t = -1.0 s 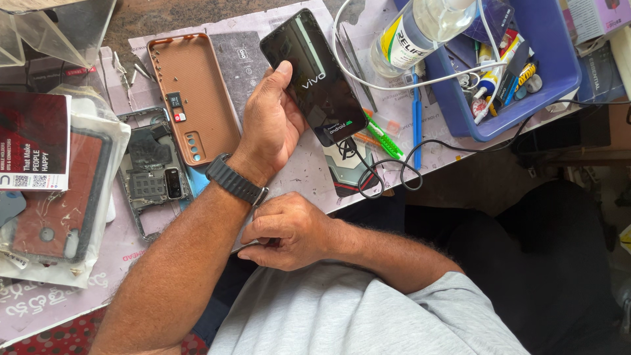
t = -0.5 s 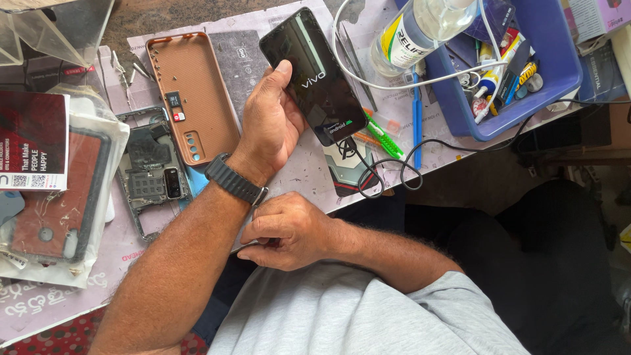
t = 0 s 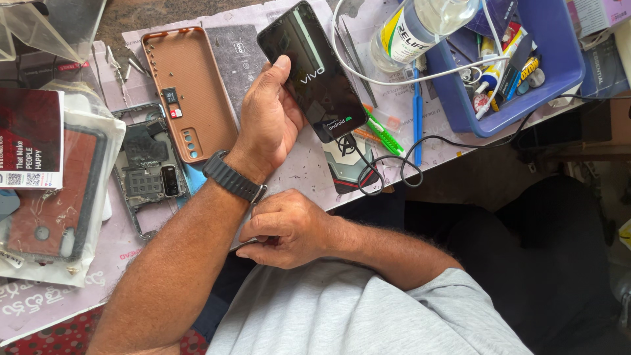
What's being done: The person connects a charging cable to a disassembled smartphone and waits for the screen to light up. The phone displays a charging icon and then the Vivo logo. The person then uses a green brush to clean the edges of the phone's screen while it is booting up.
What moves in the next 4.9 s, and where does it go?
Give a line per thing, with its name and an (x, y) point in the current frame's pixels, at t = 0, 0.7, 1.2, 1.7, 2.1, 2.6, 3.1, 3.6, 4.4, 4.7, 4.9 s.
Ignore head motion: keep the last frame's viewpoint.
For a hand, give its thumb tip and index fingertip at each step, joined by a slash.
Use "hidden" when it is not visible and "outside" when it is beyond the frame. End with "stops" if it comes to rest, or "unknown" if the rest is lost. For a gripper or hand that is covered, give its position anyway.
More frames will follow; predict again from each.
black Vivo smartphone: (312, 72) (313, 75) (313, 75) (313, 75) (313, 73) (313, 74) (312, 74) (312, 74) (305, 78) stops
left hand: (280, 60)/(302, 57) (281, 62)/(303, 58) (282, 62)/(302, 58) (281, 63)/(304, 59) (279, 60)/(304, 58) (267, 55)/(304, 52) (268, 56)/(304, 55) (268, 56)/(304, 54) (263, 53)/(296, 47) (258, 56)/(291, 55) (259, 57)/(293, 55)
right hand: (240, 254)/(247, 241) (242, 254)/(247, 241) (242, 255)/(248, 242) (242, 255)/(248, 241) (241, 256)/(247, 243) (239, 258)/(246, 244) (239, 258)/(246, 245) (240, 257)/(247, 244) (226, 257)/(230, 245) (229, 260)/(233, 247) (230, 262)/(234, 251)

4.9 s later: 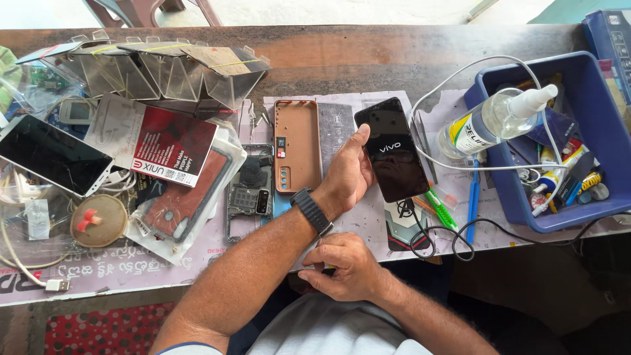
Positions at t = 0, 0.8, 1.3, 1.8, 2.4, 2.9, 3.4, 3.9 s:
left hand: (362, 127)/(386, 130) (368, 133)/(394, 134) (366, 130)/(392, 129) (371, 131)/(403, 135) (369, 131)/(406, 135) (371, 131)/(397, 132) stops

